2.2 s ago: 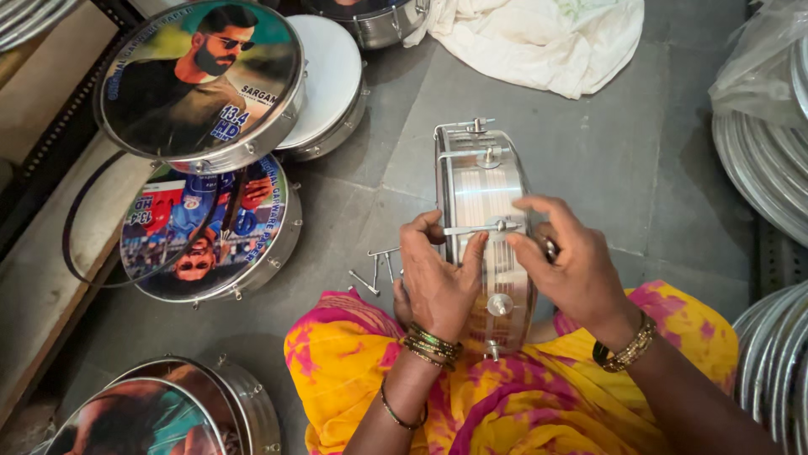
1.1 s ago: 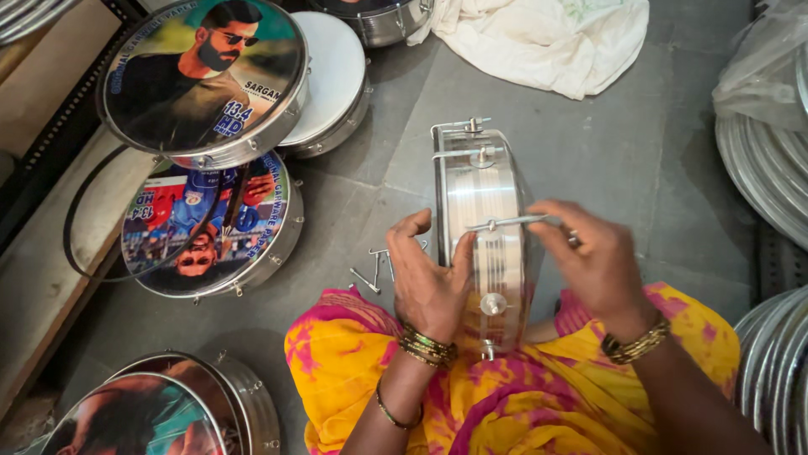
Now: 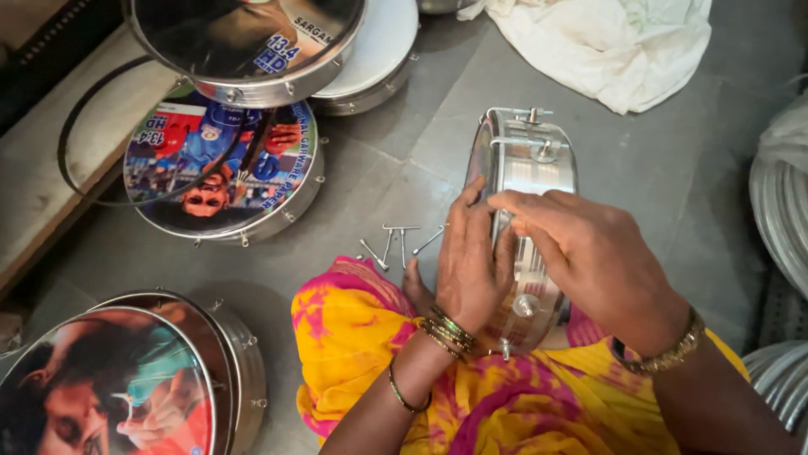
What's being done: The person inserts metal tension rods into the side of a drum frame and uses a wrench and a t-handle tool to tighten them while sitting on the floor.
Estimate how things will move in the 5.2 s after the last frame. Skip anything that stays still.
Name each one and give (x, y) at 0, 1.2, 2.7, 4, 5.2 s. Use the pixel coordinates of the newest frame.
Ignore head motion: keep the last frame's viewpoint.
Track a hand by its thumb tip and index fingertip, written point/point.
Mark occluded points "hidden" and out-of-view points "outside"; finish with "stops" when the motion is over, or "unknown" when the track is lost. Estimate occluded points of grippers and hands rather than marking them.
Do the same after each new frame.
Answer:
shiny steel drum frame: (524, 227) (529, 245) (559, 222) (512, 213) (525, 218)
metal tension rod: (524, 142) (524, 142) (533, 236) (531, 201) (537, 193)
left hand: (510, 231)/(495, 200) (526, 193)/(500, 139) (539, 237)/(544, 225) (523, 207)/(517, 194) (531, 199)/(529, 185)
right hand: (522, 226)/(497, 190) (591, 245)/(581, 229) (549, 221)/(543, 220) (593, 70)/(575, 68) (580, 253)/(585, 253)

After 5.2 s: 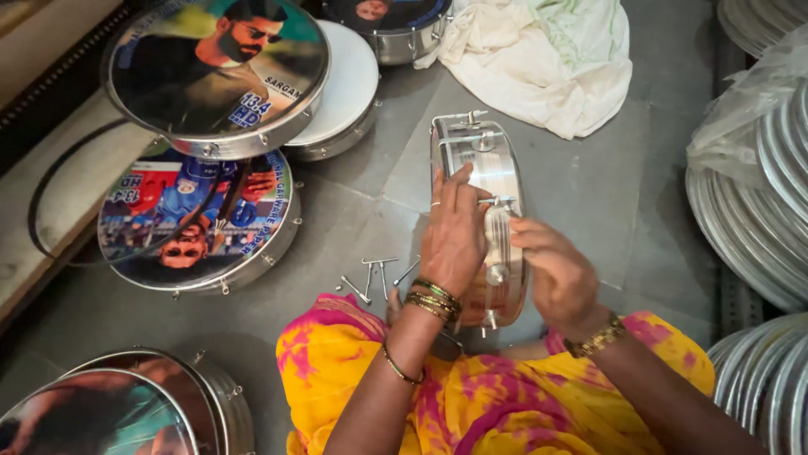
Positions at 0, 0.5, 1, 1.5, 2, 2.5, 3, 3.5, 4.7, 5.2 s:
shiny steel drum frame: (482, 222) (489, 222) (490, 221) (497, 220) (514, 221) (524, 222) (509, 218) (514, 228) stops
small steel wrench: hidden (530, 168) (530, 167) (537, 171) (553, 179) (570, 187) (617, 248) (563, 196) (567, 197) (558, 193)
metal tension rod: (492, 201) (499, 213) (505, 216) (515, 218) (531, 213) (538, 227) (523, 216) (526, 239) stops
left hand: (485, 205)/(482, 193) (489, 219)/(485, 205) (497, 222)/(495, 210) (509, 222)/(505, 213) (520, 217)/(521, 205) (527, 231)/(529, 218) (507, 223)/(510, 210) (514, 245)/(521, 231) stops
right hand: (527, 243)/(531, 242) (523, 137)/(517, 116) (522, 141)/(516, 117) (533, 150)/(520, 138) (573, 252)/(576, 260) (571, 168)/(564, 141) (592, 230)/(604, 218) (561, 173)/(560, 148) (573, 176)/(561, 152) (566, 169)/(554, 142)

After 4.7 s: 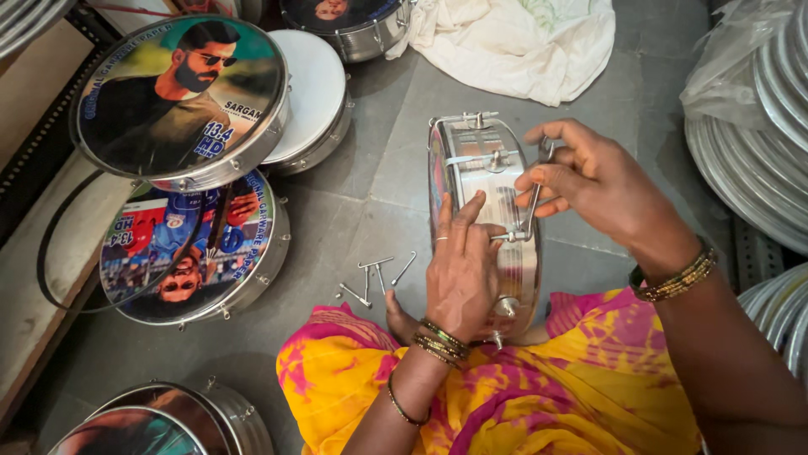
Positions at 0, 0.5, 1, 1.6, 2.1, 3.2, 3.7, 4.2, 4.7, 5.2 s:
shiny steel drum frame: (487, 227) (490, 225) (477, 227) (484, 230) (476, 225) (470, 229) (457, 238) (465, 234) (465, 234) (479, 237)
small steel wrench: (538, 190) (527, 187) (528, 271) (540, 187) (531, 206) (507, 188) (552, 214) (495, 208) (536, 300) (512, 215)
metal tension rod: (505, 236) (505, 236) (493, 223) (502, 241) (494, 226) (489, 233) (467, 232) (476, 254) (476, 241) (492, 265)
left hand: (495, 245)/(497, 231) (495, 245)/(497, 231) (482, 233)/(483, 218) (488, 253)/(488, 238) (486, 234)/(483, 222) (482, 240)/(479, 227) (457, 241)/(453, 229) (468, 262)/(469, 247) (465, 246)/(466, 234) (482, 273)/(482, 260)
right hand: (539, 168)/(526, 142) (531, 161)/(517, 133) (526, 281)/(530, 276) (528, 186)/(539, 134) (528, 204)/(534, 176) (498, 199)/(503, 172) (553, 214)/(560, 176) (488, 198)/(477, 167) (515, 294)/(517, 278) (505, 201)/(497, 165)

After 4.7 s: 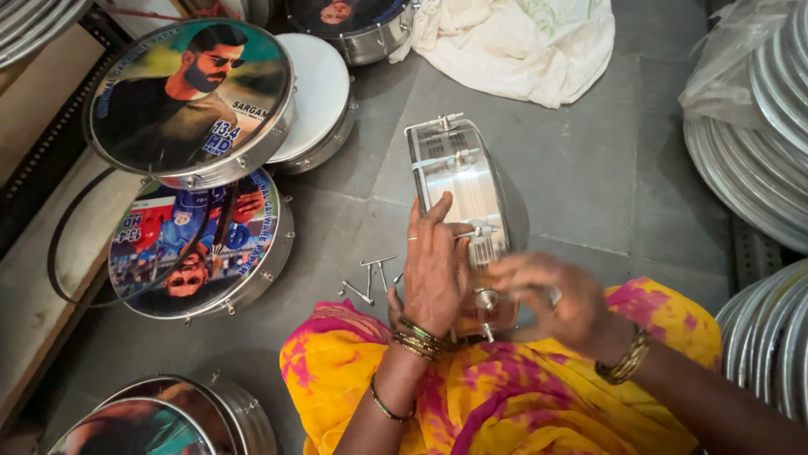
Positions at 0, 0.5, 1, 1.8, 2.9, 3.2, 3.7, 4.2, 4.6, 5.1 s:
small steel wrench: (530, 288) (507, 208) (515, 294) (515, 220) (513, 223) (528, 297) (595, 231) (515, 224) (509, 268) (511, 293)
metal tension rod: (473, 234) (488, 257) (478, 234) (490, 263) (488, 270) (484, 244) (483, 234) (473, 224) (466, 214) (471, 216)
left hand: (462, 239)/(463, 227) (479, 265)/(478, 252) (467, 240)/(468, 226) (481, 269)/(480, 259) (478, 279)/(481, 267) (470, 252)/(474, 234) (472, 242)/(474, 228) (464, 233)/(464, 214) (459, 222)/(453, 208) (464, 223)/(460, 211)
right hand: (510, 284)/(511, 267) (500, 194)/(493, 160) (495, 304)/(504, 284) (515, 209)/(508, 182) (512, 212)/(502, 186) (506, 290)/(499, 282) (591, 238)/(569, 242) (492, 231)/(489, 222) (506, 261)/(483, 234) (508, 287)/(478, 242)

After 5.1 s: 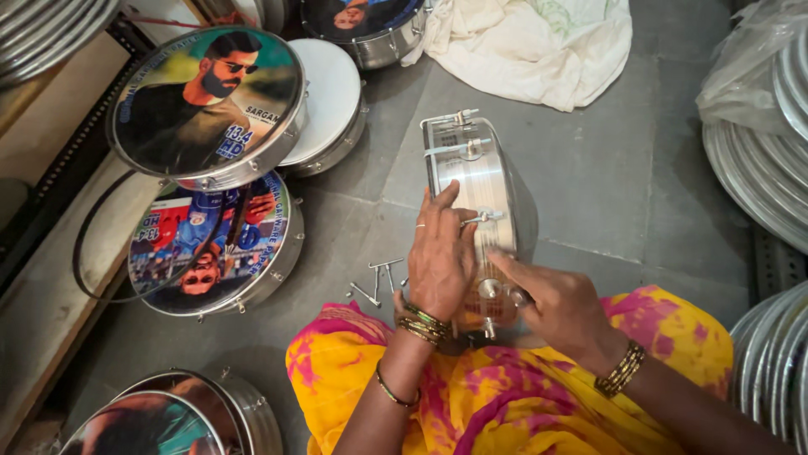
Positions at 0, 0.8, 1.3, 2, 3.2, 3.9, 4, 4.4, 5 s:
shiny steel drum frame: (472, 227) (503, 228) (500, 227) (488, 221) (489, 221) (497, 222) (496, 221) (485, 212) (463, 208)
small steel wrench: (520, 297) (545, 228) (551, 234) hidden hidden hidden hidden hidden hidden
metal tension rod: (480, 219) (502, 219) (502, 218) (494, 208) (494, 207) (497, 212) (497, 208) (481, 186) (472, 191)
left hand: (473, 226)/(469, 213) (498, 225)/(496, 214) (498, 222)/(495, 211) (486, 214)/(482, 203) (486, 215)/(481, 204) (491, 216)/(491, 204) (486, 217)/(484, 204) (471, 190)/(464, 176) (455, 198)/(448, 185)
right hand: (518, 290)/(486, 245) (525, 221)/(522, 203) (523, 226)/(530, 218) (531, 230)/(532, 193) (526, 225)/(524, 194) (519, 220)/(518, 205) (517, 218)/(519, 201) (499, 196)/(501, 181) (497, 194)/(496, 180)

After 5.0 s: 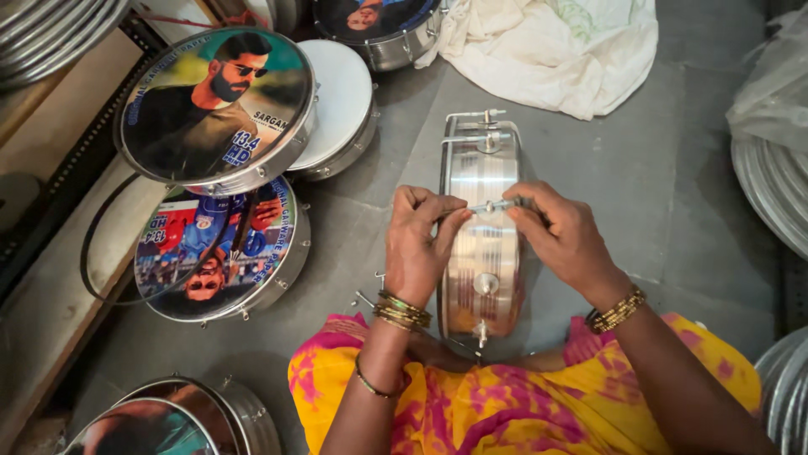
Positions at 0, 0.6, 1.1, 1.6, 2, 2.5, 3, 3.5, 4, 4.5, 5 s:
small steel wrench: hidden (535, 220) (527, 208) (525, 218) (526, 220) (530, 220) hidden hidden hidden (568, 232) hidden
metal tension rod: (485, 207) (474, 212) (474, 213) (470, 214) (472, 215) (472, 215) (439, 224) hidden hidden hidden hidden
left hand: (467, 215)/(460, 201) (446, 218)/(440, 210) (444, 220)/(439, 212) (443, 219)/(438, 213) (444, 219)/(439, 213) (444, 223)/(441, 218) (407, 233)/(413, 236) (408, 262)/(412, 266) (427, 278)/(431, 275) (446, 132)/(417, 110) (450, 170)/(444, 156)
right hand: (511, 213)/(511, 196) (513, 220)/(511, 203) (513, 222)/(510, 197) (506, 222)/(507, 208) (508, 224)/(511, 207) (511, 225)/(514, 218) (482, 264)/(483, 256) (402, 303)/(407, 295) (401, 311)/(400, 293) (544, 235)/(530, 227) (545, 229)/(550, 225)

